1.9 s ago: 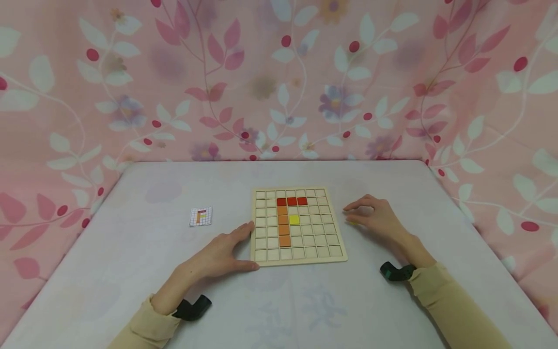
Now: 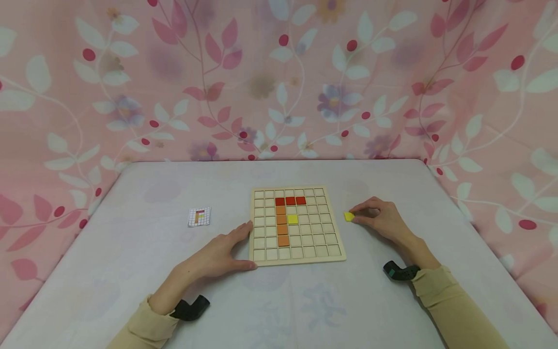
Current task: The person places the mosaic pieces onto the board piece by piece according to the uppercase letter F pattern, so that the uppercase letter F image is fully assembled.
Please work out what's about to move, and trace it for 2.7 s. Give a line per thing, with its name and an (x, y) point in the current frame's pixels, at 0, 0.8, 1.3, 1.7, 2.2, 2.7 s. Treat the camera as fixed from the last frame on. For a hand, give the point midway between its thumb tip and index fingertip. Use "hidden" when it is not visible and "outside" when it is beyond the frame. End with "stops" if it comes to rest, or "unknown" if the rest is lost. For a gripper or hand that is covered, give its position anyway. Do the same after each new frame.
yellow square mosaic tile: (349, 216) (333, 217) (313, 217) (305, 217) stops
right hand: (351, 216) (336, 217) (314, 217) (305, 217) stops

